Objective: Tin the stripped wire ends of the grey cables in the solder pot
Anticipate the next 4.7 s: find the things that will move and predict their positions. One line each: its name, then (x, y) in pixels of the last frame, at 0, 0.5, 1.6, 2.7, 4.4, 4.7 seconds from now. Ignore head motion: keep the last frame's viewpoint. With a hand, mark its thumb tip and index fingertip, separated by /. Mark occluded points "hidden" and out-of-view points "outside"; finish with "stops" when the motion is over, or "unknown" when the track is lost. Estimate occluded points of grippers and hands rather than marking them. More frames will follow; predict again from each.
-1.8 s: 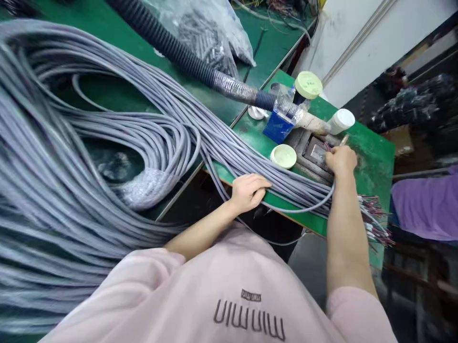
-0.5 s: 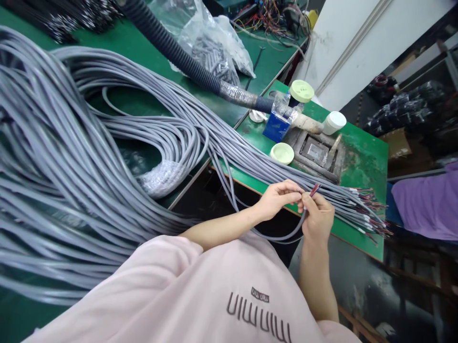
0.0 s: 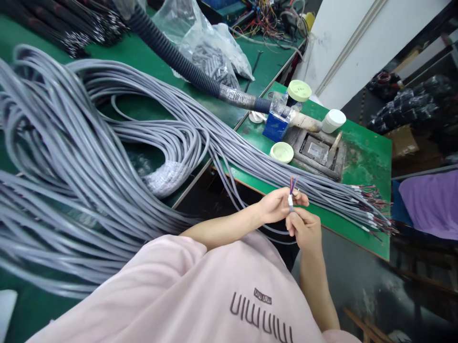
grey cable with stripped wire ends: (293, 213) (288, 225) (289, 224) (336, 198) (340, 162) (335, 162)
left hand: (299, 189)/(295, 199) (305, 206)/(305, 204) (293, 189)/(296, 188) (284, 194)/(290, 191) stops
right hand: (290, 214)/(286, 225) (311, 203)/(310, 200) (310, 203)/(307, 194) (325, 144)/(319, 141) (348, 135)/(343, 138) (346, 136)/(341, 139)

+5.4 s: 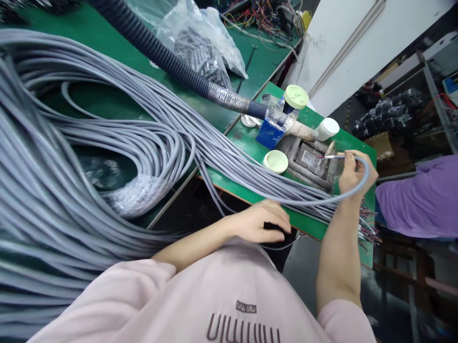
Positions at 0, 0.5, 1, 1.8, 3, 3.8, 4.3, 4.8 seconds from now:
grey cable with stripped wire ends: (340, 198) (288, 275) (284, 267) (286, 269) (283, 265) (281, 259) (297, 223) (293, 214)
left hand: (285, 241)/(295, 240) (296, 215)/(300, 221) (303, 225)/(297, 232) (302, 226)/(304, 224) (293, 211)/(290, 212) (289, 213)/(282, 206) (271, 191)/(273, 189) (270, 191)/(273, 189)
right hand: (351, 154)/(345, 152) (290, 246)/(290, 245) (288, 246)/(284, 238) (288, 247)/(286, 240) (286, 244)/(284, 236) (285, 223)/(285, 204) (293, 168)/(291, 160) (281, 162)/(278, 155)

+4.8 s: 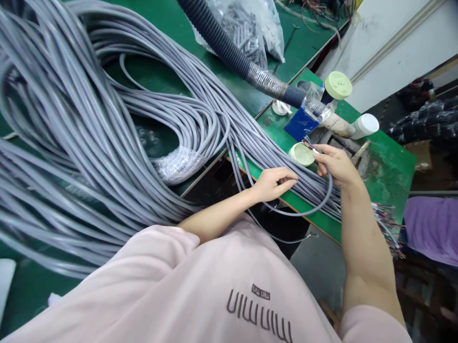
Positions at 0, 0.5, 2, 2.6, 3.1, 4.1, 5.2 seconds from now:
grey cable with stripped wire ends: (315, 211) (320, 208) (326, 203) (303, 247) (300, 253) hidden hidden
left hand: (297, 183)/(298, 182) (296, 182)/(298, 181) (297, 183)/(298, 182) (319, 198)/(312, 205) (321, 208)/(306, 210) (298, 205)/(301, 194) (322, 227)/(309, 221)
right hand: (312, 156)/(307, 149) (320, 156)/(317, 147) (343, 162)/(344, 157) (306, 210)/(319, 184) (305, 218)/(317, 195) (293, 257)/(289, 253) (301, 234)/(300, 220)

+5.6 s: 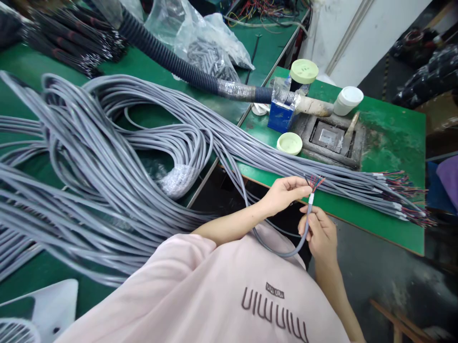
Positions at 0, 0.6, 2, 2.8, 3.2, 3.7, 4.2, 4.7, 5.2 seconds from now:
grey cable with stripped wire ends: (296, 251) (297, 239) (320, 197) (336, 188) (340, 188) (338, 187) (338, 186) (341, 189) (304, 229)
left hand: (314, 190)/(310, 191) (317, 198)/(311, 201) (296, 177)/(294, 179) (294, 176)/(293, 178) (294, 175)/(292, 177) (294, 175)/(292, 178) (295, 175)/(292, 178) (295, 175)/(293, 177) (306, 176)/(307, 172)
right hand: (310, 214)/(301, 211) (315, 201)/(314, 191) (300, 135)/(306, 144) (325, 129)/(335, 136) (341, 134)/(346, 141) (340, 136)/(343, 141) (340, 137)/(341, 141) (344, 133)/(348, 141) (309, 168)/(308, 179)

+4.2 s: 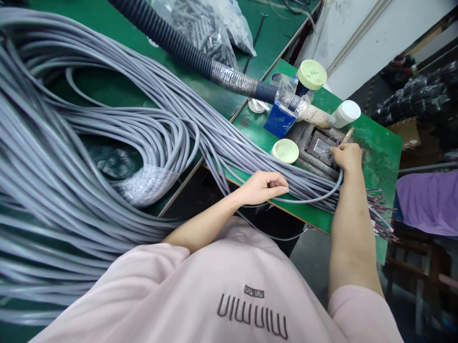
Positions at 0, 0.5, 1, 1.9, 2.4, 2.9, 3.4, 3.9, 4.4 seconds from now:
grey cable with stripped wire ends: (323, 197) (326, 201) (294, 250) (289, 250) (288, 251) (284, 247) (282, 253) (278, 253) (279, 248)
left hand: (290, 191)/(286, 191) (290, 190)/(287, 191) (303, 196)/(302, 187) (306, 211)/(309, 211) (312, 228)/(306, 225) (310, 229)/(301, 227) (305, 230)/(300, 222) (298, 218)/(298, 217) (287, 194)/(289, 193)
right hand: (333, 150)/(333, 154) (338, 147)/(341, 156) (307, 187)/(304, 197) (299, 217)/(294, 226) (324, 208)/(316, 205) (380, 203)/(361, 200) (305, 206)/(302, 203) (303, 200)/(303, 201) (307, 207)/(303, 201)

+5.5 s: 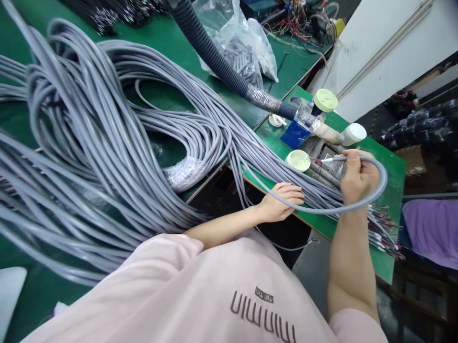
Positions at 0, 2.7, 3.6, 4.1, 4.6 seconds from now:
grey cable with stripped wire ends: (361, 204) (355, 170) (306, 271) stops
left hand: (297, 210)/(307, 208) (299, 215)/(304, 214) (316, 211)/(313, 220) (312, 210)/(309, 217) (312, 206)/(308, 217)
right hand: (353, 153)/(343, 153) (371, 147)/(363, 149) (305, 242)/(307, 234) stops

